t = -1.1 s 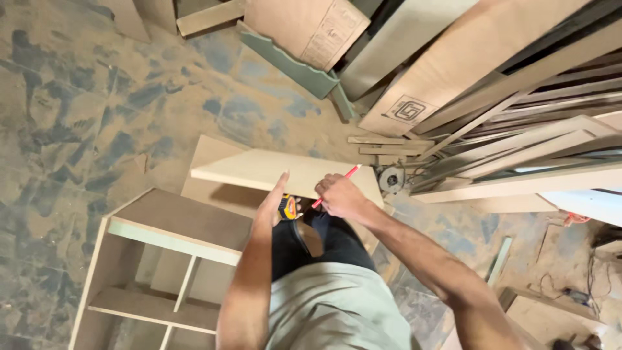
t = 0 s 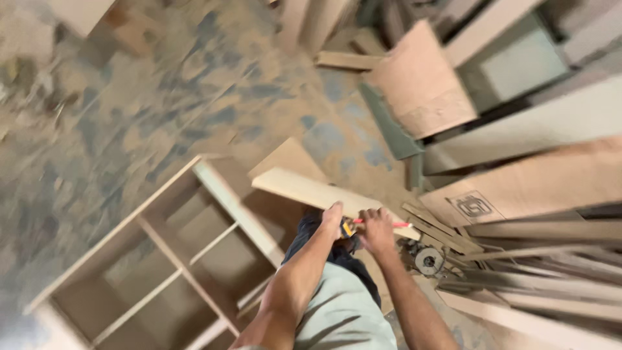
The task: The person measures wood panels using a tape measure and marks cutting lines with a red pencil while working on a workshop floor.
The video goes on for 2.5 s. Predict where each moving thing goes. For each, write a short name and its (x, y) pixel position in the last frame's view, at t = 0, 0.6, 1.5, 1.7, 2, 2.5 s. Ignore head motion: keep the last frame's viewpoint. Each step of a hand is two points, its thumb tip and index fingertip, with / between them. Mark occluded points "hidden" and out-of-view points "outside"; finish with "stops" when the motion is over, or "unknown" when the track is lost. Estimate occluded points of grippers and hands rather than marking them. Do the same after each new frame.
pale wooden panel: (335, 199) (334, 182) (450, 335) outside outside outside
yellow and black tape measure: (347, 227) (332, 211) (412, 340) outside outside outside
red pencil: (381, 223) (387, 212) outside outside outside outside
left hand: (342, 199)/(348, 205) (334, 184)/(340, 196) (441, 331)/(430, 336) outside outside outside
right hand: (362, 230)/(363, 213) (368, 213)/(367, 206) outside outside outside outside

